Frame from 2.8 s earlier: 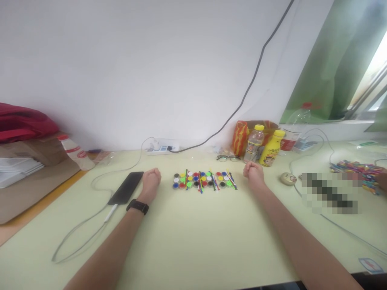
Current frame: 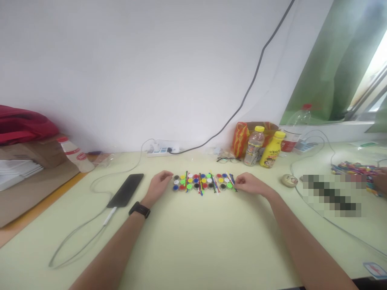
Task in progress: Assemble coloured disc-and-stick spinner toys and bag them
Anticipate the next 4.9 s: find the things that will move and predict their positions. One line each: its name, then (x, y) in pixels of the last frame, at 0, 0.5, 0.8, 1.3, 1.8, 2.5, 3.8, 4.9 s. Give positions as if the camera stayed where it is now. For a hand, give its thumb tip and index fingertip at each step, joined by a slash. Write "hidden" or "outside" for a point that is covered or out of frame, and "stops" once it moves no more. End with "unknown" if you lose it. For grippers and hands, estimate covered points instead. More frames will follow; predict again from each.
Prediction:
white disc: (227, 180) (227, 180) hidden hidden hidden hidden (208, 215) (208, 215)
white stick: hidden hidden hidden hidden hidden (229, 176) (205, 207) (210, 207)
left hand: (171, 176)/(173, 176) (170, 174)/(171, 174) (181, 173)/(182, 175) (195, 182)/(197, 194) (193, 181)/(195, 194) (193, 181)/(195, 191) (208, 210)/(213, 209) (208, 206)/(209, 207)
right hand: (234, 188)/(238, 191) (236, 184)/(239, 187) (221, 183)/(224, 186) (216, 181)/(218, 186) (228, 180)/(228, 182) (227, 178)/(229, 180) (208, 203)/(208, 201) (213, 208)/(211, 204)

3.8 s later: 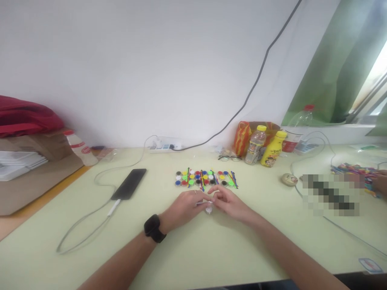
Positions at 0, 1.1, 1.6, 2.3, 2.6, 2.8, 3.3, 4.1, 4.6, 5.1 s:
left hand: (210, 204)/(214, 204) (209, 201)/(210, 202) (210, 205)/(209, 207) (212, 200)/(212, 195) (210, 200)/(211, 195) (204, 189)/(205, 188) (202, 186)/(202, 187) (193, 181)/(200, 186) (195, 184)/(202, 190) (196, 182)/(201, 190)
right hand: (210, 197)/(209, 196) (214, 202)/(212, 199) (211, 208)/(211, 204) (210, 203)/(212, 199) (211, 202)/(213, 200) (214, 194)/(214, 196) (219, 184)/(224, 199) (241, 182)/(247, 188) (234, 180)/(230, 180) (234, 180)/(232, 181)

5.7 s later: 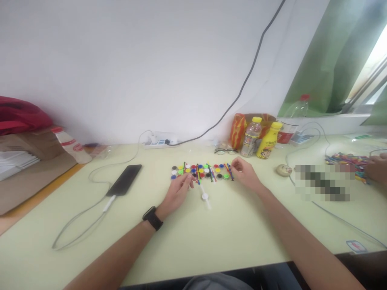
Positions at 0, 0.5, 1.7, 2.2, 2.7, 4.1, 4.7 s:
white disc: (205, 197) (205, 197) (223, 187) hidden hidden hidden hidden
white stick: (205, 196) (205, 196) (222, 186) hidden hidden hidden hidden
green disc: (227, 176) (227, 176) (204, 196) (205, 199) (205, 199) (204, 197) (204, 195)
green stick: hidden hidden (226, 172) (206, 186) (204, 194) stops
left hand: (191, 176)/(194, 185) (191, 176)/(195, 183) (208, 203)/(206, 197) (205, 193)/(204, 181) (200, 195)/(203, 192) (202, 206)/(207, 199) (192, 189)/(198, 180)
right hand: (232, 168)/(233, 167) (227, 179)/(230, 178) (224, 188)/(225, 185) (211, 190)/(204, 186) (208, 196)/(206, 193) (211, 194)/(209, 193) (216, 177)/(228, 197)

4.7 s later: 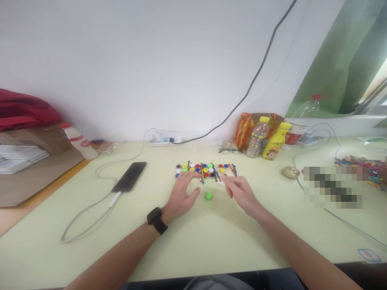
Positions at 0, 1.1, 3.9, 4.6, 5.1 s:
left hand: (197, 188)/(203, 179) (230, 148)/(207, 159) (186, 122)/(207, 145) (191, 128)/(199, 146) (198, 128)/(199, 133)
right hand: (221, 177)/(233, 198) (210, 128)/(211, 137) (193, 136)/(190, 159) (184, 143)/(202, 154) (188, 161)/(199, 165)

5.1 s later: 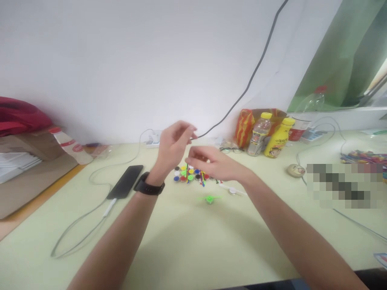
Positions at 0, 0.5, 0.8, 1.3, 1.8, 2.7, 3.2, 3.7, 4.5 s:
green disc: (209, 200) (217, 197) (230, 195) (259, 188) (257, 192) stops
green stick: (209, 199) (212, 197) (224, 195) (254, 187) (257, 191) stops
black disc: hidden (226, 178) (226, 178) (226, 178) (220, 185) (209, 198) stops
black stick: hidden (235, 171) (235, 171) (235, 171) (237, 171) (243, 173) (215, 190) (205, 194) (204, 197)
left hand: (195, 128)/(196, 134) (169, 132)/(177, 118) (171, 137)/(184, 139) (222, 174)/(227, 174) (227, 184)/(229, 187) (208, 203)/(212, 198) (209, 204)/(212, 195) (206, 195)/(209, 197) (209, 200)/(212, 197)
right hand: (186, 166)/(198, 170) (216, 198)/(218, 202) (230, 197)/(228, 200) (258, 189)/(256, 189) (244, 173)/(239, 174) (250, 170)/(251, 172) (222, 190)/(225, 192) (211, 191)/(210, 195) (213, 193)/(212, 194)

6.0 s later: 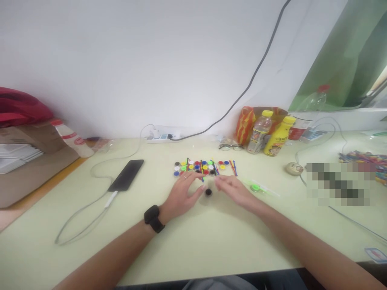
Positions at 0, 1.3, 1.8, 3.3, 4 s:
right hand: (215, 179)/(223, 193) (235, 171)/(236, 171) (238, 172)/(233, 169) (238, 160)/(235, 160) (239, 166)/(233, 163)

